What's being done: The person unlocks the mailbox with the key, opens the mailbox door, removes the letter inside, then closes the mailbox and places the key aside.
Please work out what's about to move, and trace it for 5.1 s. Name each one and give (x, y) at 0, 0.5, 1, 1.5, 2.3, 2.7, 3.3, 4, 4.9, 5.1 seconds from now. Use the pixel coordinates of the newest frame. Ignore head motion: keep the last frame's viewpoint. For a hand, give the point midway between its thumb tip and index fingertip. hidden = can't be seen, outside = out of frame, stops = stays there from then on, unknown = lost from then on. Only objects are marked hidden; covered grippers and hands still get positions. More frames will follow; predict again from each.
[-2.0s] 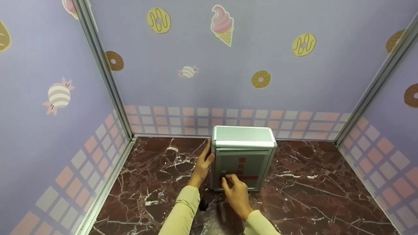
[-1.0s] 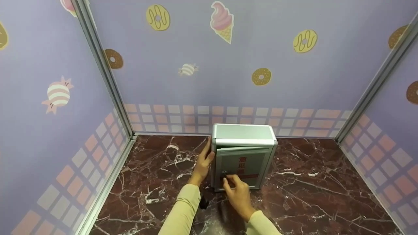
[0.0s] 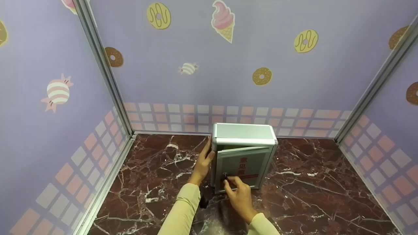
small black-headed key: (225, 177) (226, 179) (227, 181) (228, 182) (228, 182) (228, 183) (230, 185) (232, 187) (235, 190) (235, 191)
right hand: (224, 178) (224, 179) (225, 181) (225, 182) (226, 182) (227, 183) (228, 186) (231, 188) (233, 191) (234, 192)

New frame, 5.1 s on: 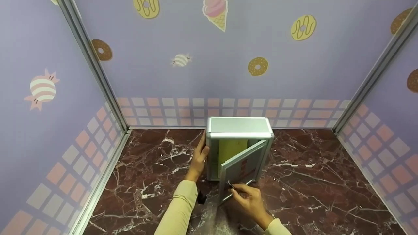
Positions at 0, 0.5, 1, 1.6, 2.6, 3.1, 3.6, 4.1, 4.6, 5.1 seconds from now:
small black-headed key: (231, 186) (232, 186) (233, 188) (235, 190) (238, 192) (241, 194) (243, 196) (245, 196) (248, 198) (252, 200)
right hand: (229, 187) (230, 187) (232, 188) (234, 191) (238, 193) (240, 194) (242, 195) (244, 196) (247, 197) (250, 198)

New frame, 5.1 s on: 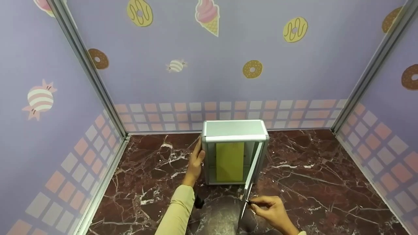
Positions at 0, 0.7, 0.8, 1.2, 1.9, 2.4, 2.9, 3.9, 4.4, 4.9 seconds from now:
small black-headed key: (250, 202) (254, 204) (255, 204) (258, 205) (268, 205) (272, 206) hidden hidden hidden hidden
right hand: (248, 201) (253, 202) (253, 202) (256, 202) (263, 202) (266, 202) (269, 202) (272, 200) stops

